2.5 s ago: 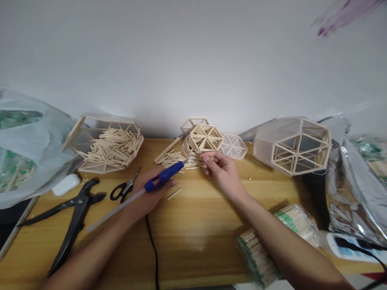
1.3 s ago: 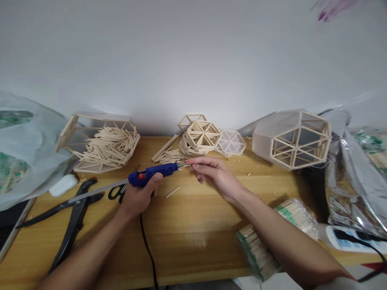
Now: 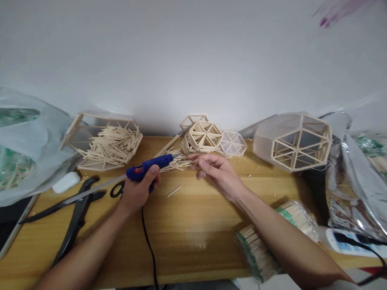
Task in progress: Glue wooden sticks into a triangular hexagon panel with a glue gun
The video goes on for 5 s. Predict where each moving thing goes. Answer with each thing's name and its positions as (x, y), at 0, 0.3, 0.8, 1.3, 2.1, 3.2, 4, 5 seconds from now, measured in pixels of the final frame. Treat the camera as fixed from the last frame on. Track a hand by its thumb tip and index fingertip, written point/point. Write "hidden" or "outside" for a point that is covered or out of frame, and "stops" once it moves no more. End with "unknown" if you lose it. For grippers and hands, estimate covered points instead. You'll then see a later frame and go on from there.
right hand: (198, 162)/(196, 164) (198, 166)/(193, 163) (202, 166)/(195, 160) (206, 167)/(192, 158) (202, 169)/(201, 171) (201, 169)/(199, 176) (202, 173)/(196, 173) (202, 176)/(195, 180)

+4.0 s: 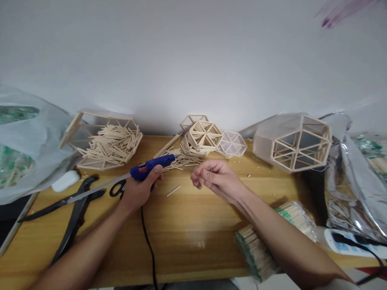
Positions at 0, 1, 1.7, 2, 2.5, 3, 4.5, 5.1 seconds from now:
right hand: (202, 173)/(196, 173) (202, 176)/(195, 180) (198, 175)/(194, 178) (197, 172)/(190, 175) (197, 169)/(197, 176) (196, 165)/(200, 174) (192, 171)/(191, 173) (191, 174)/(190, 175)

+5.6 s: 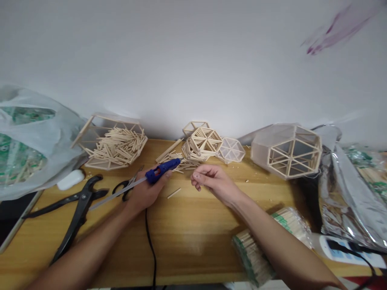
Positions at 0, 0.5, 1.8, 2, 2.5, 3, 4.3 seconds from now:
right hand: (192, 176)/(192, 181) (190, 184)/(193, 181) (189, 191)/(200, 185) (191, 191)/(205, 183) (191, 190)/(208, 182) (191, 185)/(206, 180) (169, 211)/(169, 215)

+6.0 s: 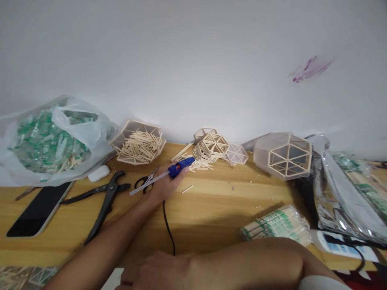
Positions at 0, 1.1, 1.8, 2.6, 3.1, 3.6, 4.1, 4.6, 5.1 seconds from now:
left hand: (186, 169)/(182, 175) (185, 167)/(181, 173) (185, 168)/(181, 173) (185, 167)/(181, 173) (186, 168)/(184, 171) (186, 169)/(183, 174) (194, 173)/(188, 175) (201, 185)/(190, 181) (201, 186)/(191, 181)
right hand: outside (199, 182)/(197, 175) (201, 180)/(198, 180) (198, 185)/(196, 183) (199, 182)/(197, 179) (199, 183)/(197, 183) (198, 177)/(208, 186) (198, 182)/(210, 187) (197, 183)/(209, 188)

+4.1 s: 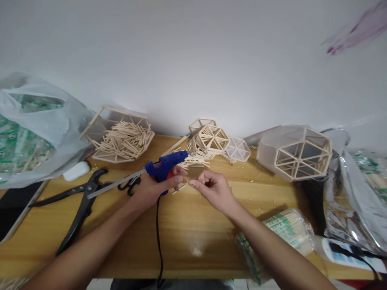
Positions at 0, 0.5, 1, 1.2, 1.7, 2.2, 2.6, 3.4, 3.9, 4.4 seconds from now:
blue hot glue gun: (165, 165) (168, 171) (172, 171) (171, 171) (173, 172) (173, 171) (177, 174) (173, 171) stops
left hand: (183, 177)/(177, 177) (191, 191)/(180, 184) (192, 192)/(180, 184) (190, 188)/(181, 184) (191, 191)/(182, 186) (189, 190)/(182, 185) (188, 197)/(183, 190) (188, 188)/(182, 183) (191, 189)/(183, 185) (192, 184)/(183, 180)
right hand: (189, 181)/(202, 189) (188, 186)/(203, 190) (188, 188)/(202, 191) (188, 184)/(201, 191) (188, 187)/(203, 196) (188, 190)/(199, 197) (186, 194)/(201, 199) (188, 188)/(200, 193) (187, 188)/(201, 192) (188, 185)/(200, 189)

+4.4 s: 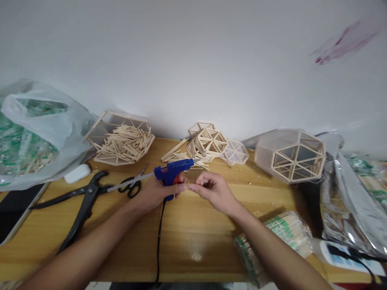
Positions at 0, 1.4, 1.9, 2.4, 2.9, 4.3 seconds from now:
left hand: (191, 186)/(182, 182) (188, 186)/(181, 185) (187, 182)/(180, 184) (185, 180)/(180, 182) (184, 179)/(181, 180) (183, 173)/(178, 174)
right hand: (187, 186)/(199, 191) (188, 184)/(195, 187) (188, 180)/(194, 184) (195, 172)/(196, 178) (195, 175)/(194, 184) unknown

